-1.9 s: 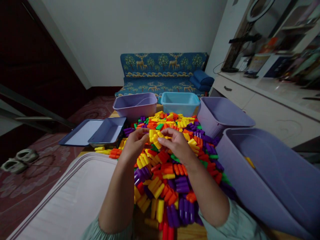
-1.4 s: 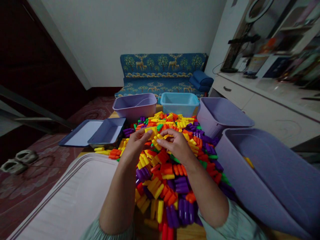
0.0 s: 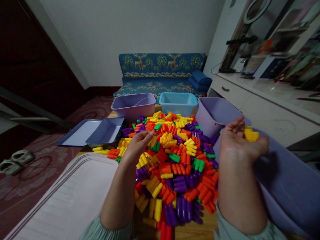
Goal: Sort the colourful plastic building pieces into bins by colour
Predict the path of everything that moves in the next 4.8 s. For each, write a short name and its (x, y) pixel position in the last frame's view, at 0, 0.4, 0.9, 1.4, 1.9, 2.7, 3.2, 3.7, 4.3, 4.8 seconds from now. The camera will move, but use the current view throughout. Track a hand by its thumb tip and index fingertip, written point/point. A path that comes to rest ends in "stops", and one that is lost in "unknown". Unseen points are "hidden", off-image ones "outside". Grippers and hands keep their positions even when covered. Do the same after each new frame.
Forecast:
yellow building pieces: hidden hidden (151, 139) (162, 139) (249, 112) (240, 153) stops
bunch of green building pieces: (174, 157) (174, 157) (174, 157) (174, 157) (174, 157) (174, 157) (171, 156) (163, 136) (156, 137) (151, 138)
left hand: (157, 132)/(157, 137) (157, 132)/(157, 137) (155, 141)/(154, 132) (161, 138)/(158, 135) (158, 135)/(157, 133) (154, 148)/(153, 140) (153, 150)/(151, 151) (164, 141)/(161, 134) (162, 134)/(161, 131) (160, 133)/(157, 136)
right hand: (268, 137)/(257, 130) (268, 138)/(256, 132) (176, 125)/(176, 124) (159, 143)/(160, 137) (254, 115)/(249, 113) (179, 127)/(180, 129) (173, 160)/(171, 154) (168, 132)/(168, 131) (161, 138)/(158, 137) (183, 146)/(180, 144)

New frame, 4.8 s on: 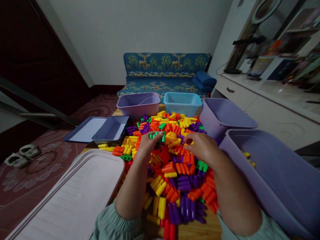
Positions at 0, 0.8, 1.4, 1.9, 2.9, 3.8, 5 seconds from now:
bunch of green building pieces: (157, 137) (160, 135) (163, 134) (164, 131) (164, 132) (165, 131) (162, 133)
left hand: (165, 132)/(162, 135) (165, 132)/(163, 130) (168, 133)/(165, 130) (166, 129)/(166, 133) (167, 131)/(166, 135) (160, 125)/(163, 129) (157, 129)/(159, 127)
right hand: (187, 146)/(185, 143) (184, 139)/(184, 136) (168, 134)/(166, 132) (164, 136)/(165, 130) (167, 137)/(164, 130) (166, 134)/(169, 131) (173, 131)/(175, 128)

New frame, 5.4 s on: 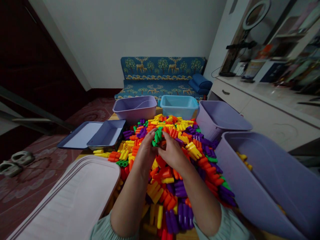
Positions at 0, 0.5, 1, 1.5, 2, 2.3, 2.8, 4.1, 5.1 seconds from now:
bunch of green building pieces: (158, 137) (164, 135) (170, 136) (175, 128) (173, 138) stops
left hand: (156, 132)/(158, 128) (169, 139)/(166, 129) (175, 140)/(172, 131) (172, 124)/(173, 127) (168, 116)/(173, 105) (166, 118)/(172, 112) (165, 121)/(172, 119) (151, 118)/(151, 113) (186, 115)/(194, 105)
right hand: (156, 147)/(159, 132) (164, 144)/(165, 127) (167, 139)/(168, 129) (171, 128)/(173, 121) (181, 116)/(181, 106) (184, 117)/(182, 112) (183, 120)/(181, 116) (155, 117)/(150, 113) (191, 117)/(197, 109)

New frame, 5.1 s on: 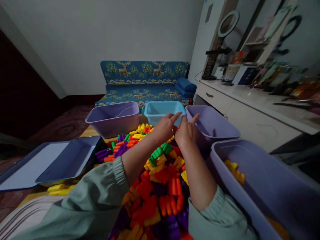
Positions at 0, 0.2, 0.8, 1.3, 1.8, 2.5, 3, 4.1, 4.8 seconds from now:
bunch of green building pieces: (160, 153) (160, 153) (160, 153) (160, 153) (160, 153) (160, 153) (151, 157) (161, 154) (158, 156)
left hand: (171, 126)/(179, 113) (183, 127)/(195, 116) (185, 133)/(195, 126) (173, 136)/(183, 129) (150, 154)/(151, 144) (142, 157)/(146, 147) (135, 156)/(141, 147) (144, 156)/(148, 152) (148, 162)/(152, 147)
right hand: (177, 127)/(183, 118) (182, 132)/(187, 124) (177, 138)/(178, 130) (182, 132)/(184, 126) (171, 133)/(171, 127) (165, 145)/(162, 139) (151, 154)/(143, 145) (166, 153)/(164, 143) (157, 159)/(153, 152)

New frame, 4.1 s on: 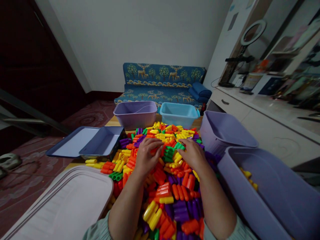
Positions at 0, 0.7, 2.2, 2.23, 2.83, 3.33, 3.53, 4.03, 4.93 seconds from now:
bunch of green building pieces: (173, 151) (171, 151) (180, 113) (180, 112) (180, 109) hidden hidden hidden hidden
left hand: (162, 147)/(165, 145) (164, 154)/(168, 142) (163, 147)/(166, 144) (163, 147)/(166, 144) (163, 149)/(166, 145) (163, 149)/(166, 145) (162, 150)/(166, 146) (155, 152)/(166, 146) (155, 145)/(159, 141)
right hand: (180, 149)/(178, 140) (172, 152)/(169, 146) (182, 113)/(181, 114) (182, 112)/(181, 112) (184, 106)/(184, 105) (178, 111)/(177, 110) (177, 119)/(176, 118) (184, 159)/(184, 152) (182, 158)/(182, 153)

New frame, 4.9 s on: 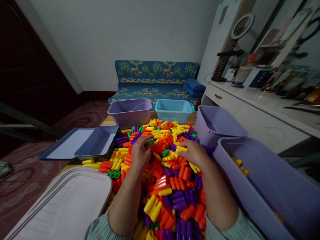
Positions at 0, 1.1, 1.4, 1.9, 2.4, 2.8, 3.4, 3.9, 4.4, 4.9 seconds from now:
cluster of yellow building pieces: (181, 149) (159, 140) (158, 143) (163, 140) (161, 138) (161, 140) (162, 141) (159, 140) (242, 137) hidden
left hand: (151, 141)/(154, 137) (155, 140)/(155, 134) (155, 141)/(158, 138) (163, 146)/(161, 137) (154, 138)/(154, 135) (159, 141)/(158, 136) (158, 141)/(159, 136) (152, 137)/(156, 136) (154, 138)/(155, 137) (155, 141)/(156, 140)
right hand: (178, 152)/(178, 147) (161, 142)/(159, 133) (159, 145)/(160, 134) (162, 141)/(165, 139) (163, 141)/(165, 135) (158, 146)/(160, 136) (157, 145)/(161, 139) (162, 139)/(162, 141) (248, 137)/(246, 132) (214, 125)/(209, 125)

